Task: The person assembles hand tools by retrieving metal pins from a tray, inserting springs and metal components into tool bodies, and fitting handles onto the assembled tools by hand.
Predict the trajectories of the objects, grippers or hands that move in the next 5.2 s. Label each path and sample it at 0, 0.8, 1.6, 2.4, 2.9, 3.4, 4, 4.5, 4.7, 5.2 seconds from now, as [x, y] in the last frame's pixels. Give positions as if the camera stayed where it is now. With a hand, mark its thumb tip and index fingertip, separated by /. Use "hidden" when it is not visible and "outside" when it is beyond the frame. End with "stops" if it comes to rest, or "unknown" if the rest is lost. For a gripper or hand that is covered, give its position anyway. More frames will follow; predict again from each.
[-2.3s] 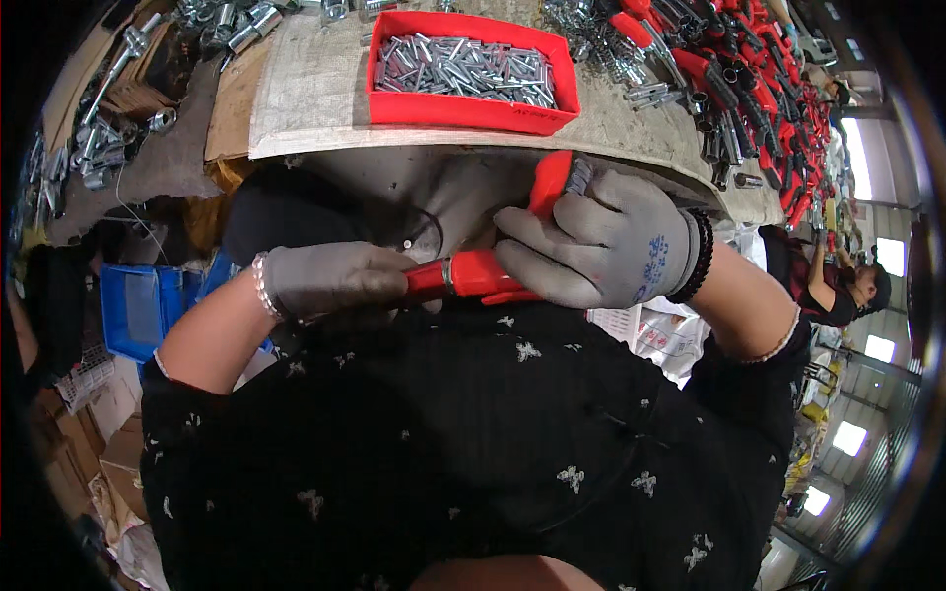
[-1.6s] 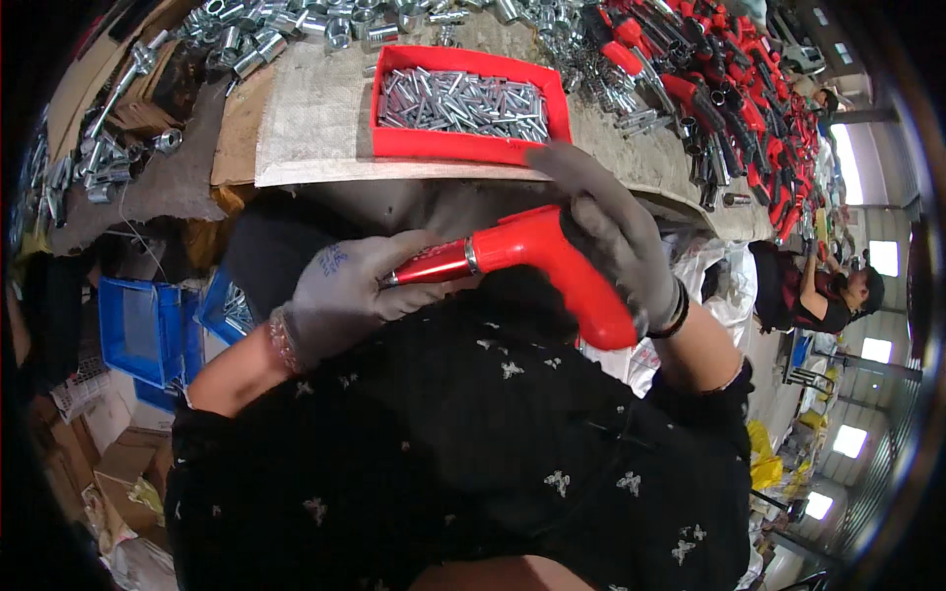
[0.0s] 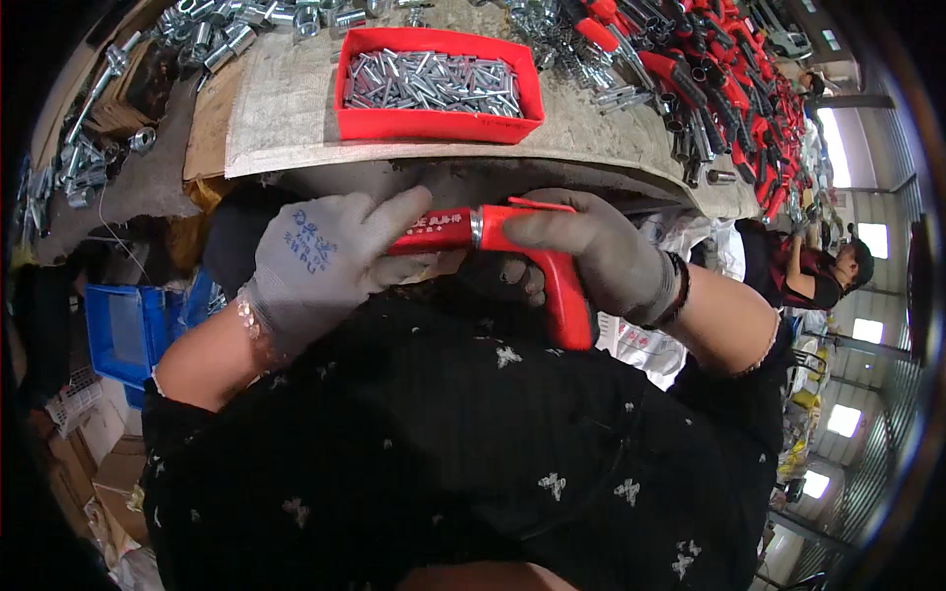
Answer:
red pistol-grip tool with metal barrel: [495, 228] [502, 283] [501, 224] [472, 243] [413, 282] [149, 241] [161, 261] [136, 289] [152, 275] [161, 286]
narrow steel nozzle: hidden hidden hidden hidden hidden hidden [328, 122] [295, 145] [270, 125] [371, 180]
short chrome collar: hidden hidden hidden hidden hidden [350, 23] [350, 23] [350, 23] [354, 15] [338, 191]
left hand: [420, 286]/[414, 219] [432, 325]/[429, 295] [422, 266]/[418, 197] [381, 291]/[392, 256] [370, 312]/[383, 285] [210, 204]/[259, 174] [199, 198]/[250, 170] [170, 222]/[214, 177] [165, 213]/[206, 173] [216, 233]/[262, 195]
right hand: [517, 238]/[498, 240] [578, 283]/[544, 254] [555, 243]/[572, 193] [493, 277]/[481, 249] [464, 279]/[449, 222] [422, 19]/[397, 20] [315, 153]/[328, 125] [273, 101]/[302, 100] [347, 17]/[350, 4] [348, 219]/[336, 174]

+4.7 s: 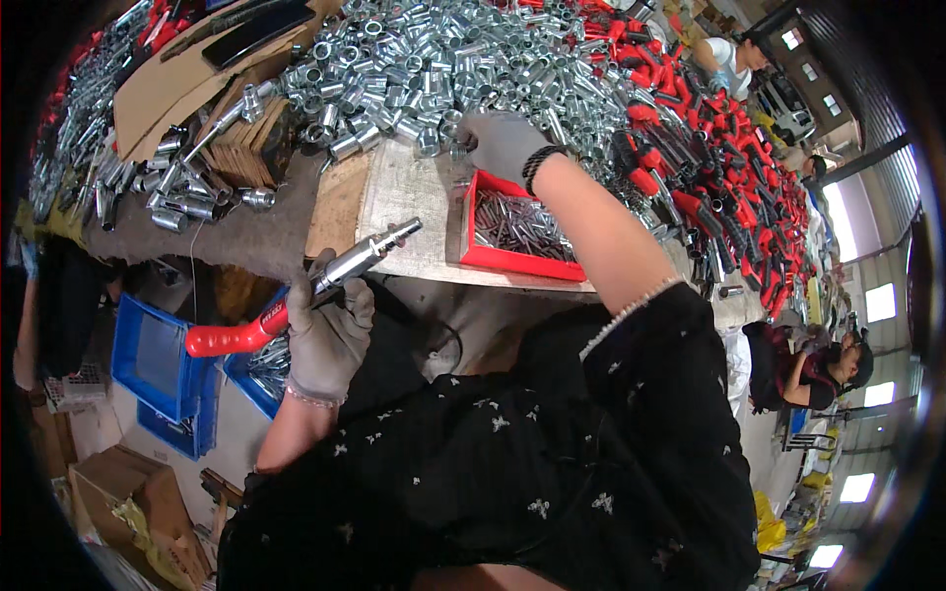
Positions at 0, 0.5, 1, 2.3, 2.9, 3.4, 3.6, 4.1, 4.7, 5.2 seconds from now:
red pistol-grip tool with metal barrel: [260, 329] [279, 345] [351, 338] [348, 345] [352, 344] [356, 341] [363, 328] [514, 329] [492, 332] [500, 335]
narrow steel nozzle: [399, 232] [492, 302] hidden hidden [536, 351] [537, 358] [517, 363] [447, 350] [434, 352] [435, 354]
short chrome collar: [464, 145] [463, 305] [498, 353] [516, 351] [514, 350] [513, 356] [498, 359] [457, 346] [444, 349] [447, 351]
left hand: [289, 280]/[328, 255] [351, 315]/[387, 292] [432, 334]/[451, 323] [458, 355]/[449, 329] [443, 341]/[452, 328] [448, 351]/[458, 335] [462, 348]/[459, 339] [441, 307]/[442, 298] [442, 287]/[434, 279] [447, 291]/[438, 282]
right hand: [460, 146]/[460, 131] [474, 329]/[465, 292] [529, 368]/[526, 347] [530, 350]/[527, 325] [534, 360]/[543, 319] [529, 363]/[529, 332] [548, 349]/[538, 336] [529, 338]/[527, 329] [495, 341]/[496, 334] [505, 343]/[511, 338]

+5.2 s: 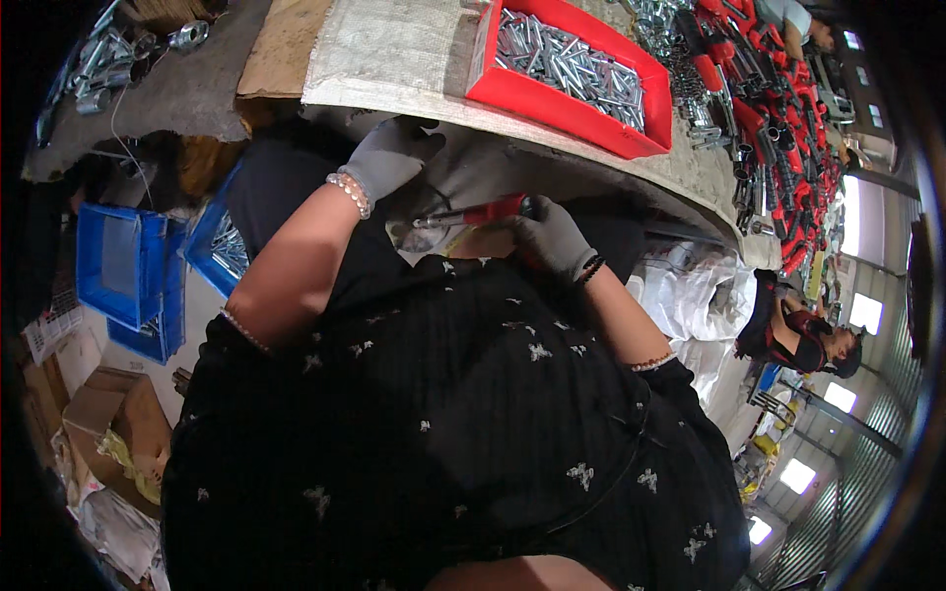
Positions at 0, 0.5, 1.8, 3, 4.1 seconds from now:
red pistol-grip tool with metal barrel: [503, 208] [460, 226] [560, 245] [541, 361] [553, 367]
left hand: [443, 146]/[433, 135] [443, 196]/[438, 186] [434, 239]/[446, 212] [545, 236]/[544, 220] [529, 219]/[528, 196]
right hand: [508, 220]/[515, 213] [481, 245]/[473, 225] [592, 302]/[599, 278] [548, 357]/[542, 359] [531, 379]/[533, 376]

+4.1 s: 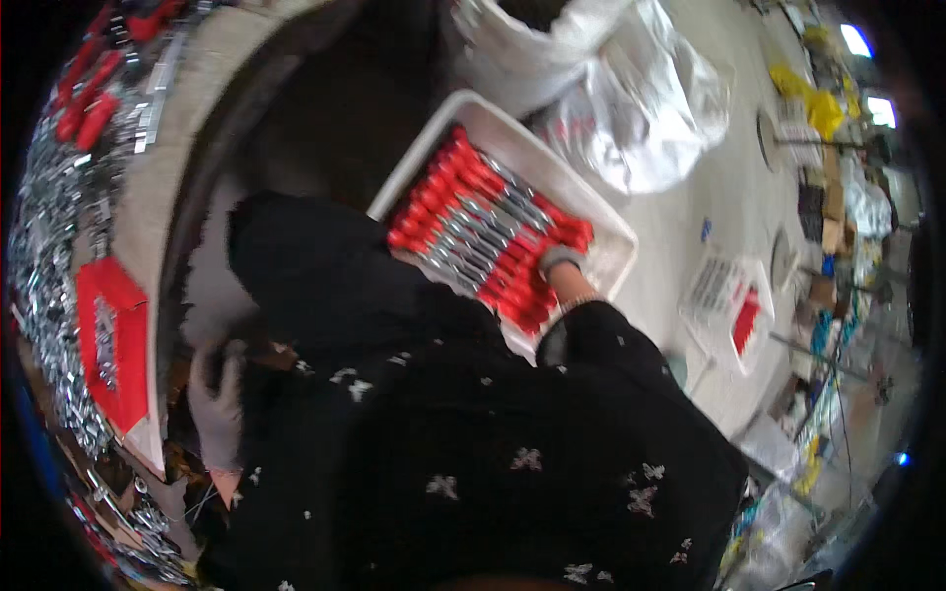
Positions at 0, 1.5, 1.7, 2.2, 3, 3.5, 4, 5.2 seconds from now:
wide chrome barrel tube: hidden hidden [44, 235] [112, 419] [130, 458] [244, 403] [188, 423] [182, 407]
slim steel inner tube: hidden hidden [159, 33] [90, 399] hidden hidden [202, 467] [214, 465]
steel piston rod: hidden hidden hidden hidden hidden [47, 172] [170, 401] [120, 278]
left hand: [231, 362]/[223, 339] [86, 218]/[82, 205] [57, 250]/[45, 227] [130, 430]/[89, 404] [139, 453]/[132, 449] [252, 423]/[242, 419] [183, 449]/[185, 438] [191, 442]/[196, 428]
right hand: [537, 258]/[541, 250] [196, 109]/[187, 88] [160, 60]/[152, 46] [101, 407]/[91, 411] [96, 328]/[97, 306] [57, 193]/[53, 170] [179, 415]/[161, 398] [125, 284]/[118, 239]

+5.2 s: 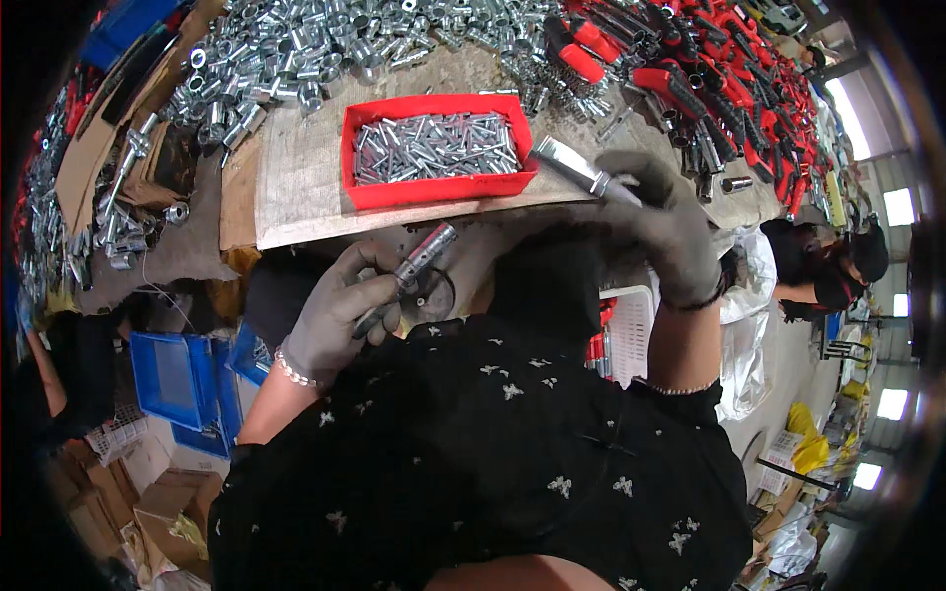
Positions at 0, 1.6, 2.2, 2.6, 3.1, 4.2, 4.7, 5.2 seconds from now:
wide chrome barrel tube: [426, 254] [416, 253] [410, 253] [403, 262] [410, 267] [290, 192] [283, 151] [289, 162]
slim steel inner tube: [370, 318] [379, 322] [372, 324] [371, 327] hidden [304, 279] [296, 218] [292, 237]
small metal pin: hidden hidden [445, 129] [410, 250] [406, 277] hidden hidden hidden
left hand: [389, 280]/[395, 276] [391, 278]/[418, 281] [387, 278]/[413, 279] [386, 278]/[405, 286] [397, 292]/[415, 271] [278, 230]/[304, 211] [269, 173]/[298, 169] [268, 191]/[306, 180]
right hand: [619, 197]/[611, 165] [434, 134]/[439, 117] [449, 133]/[454, 125] [421, 252]/[412, 225] [417, 280]/[411, 251] outside outside outside

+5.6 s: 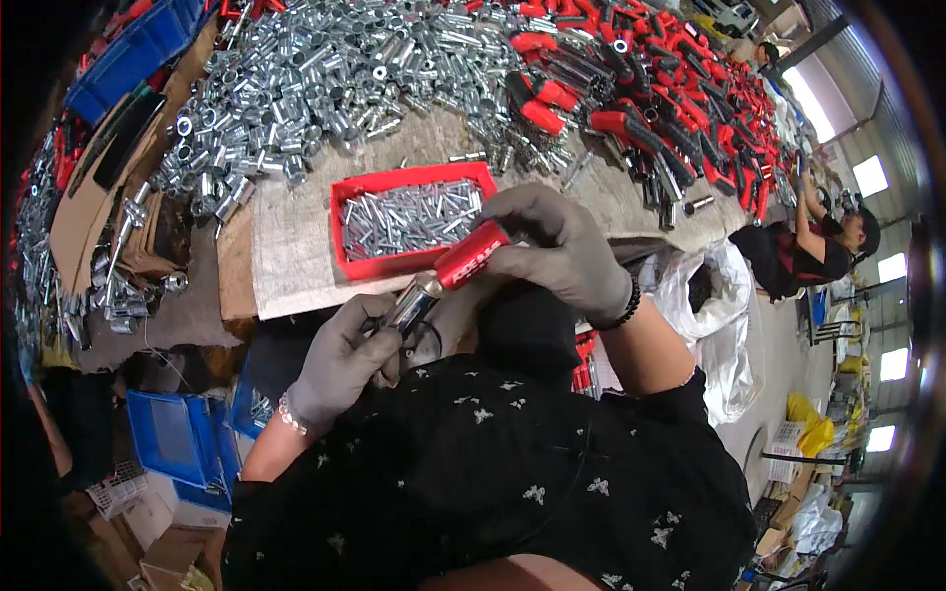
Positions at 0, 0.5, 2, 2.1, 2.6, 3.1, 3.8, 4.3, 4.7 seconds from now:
red cylindrical sleeve with lettering: [471, 254] [445, 340] [421, 299] [420, 304] [447, 309] [398, 306] [390, 352] [392, 350] [410, 364]
dark coil spring: hidden hidden hidden hidden hidden [417, 269] [427, 319] [425, 321] hidden
red and black pistol-grip handle: [553, 93] [553, 93] [553, 93] [553, 93] [553, 93] [551, 76] [494, 254] [494, 270] [486, 328]
left hand: [392, 333]/[397, 313] [440, 358]/[448, 337] [421, 319]/[426, 323] [423, 326]/[427, 319] [454, 339]/[449, 308] [405, 332]/[403, 307] [401, 375]/[396, 340] [400, 373]/[390, 337] [409, 386]/[402, 350]
right hand: [493, 259]/[481, 212] [470, 343]/[451, 294] [566, 147]/[567, 139] [556, 180]/[555, 166] [518, 264]/[517, 232] [568, 81]/[575, 73] [566, 253]/[547, 241] [559, 291]/[551, 264] [481, 352]/[473, 324]

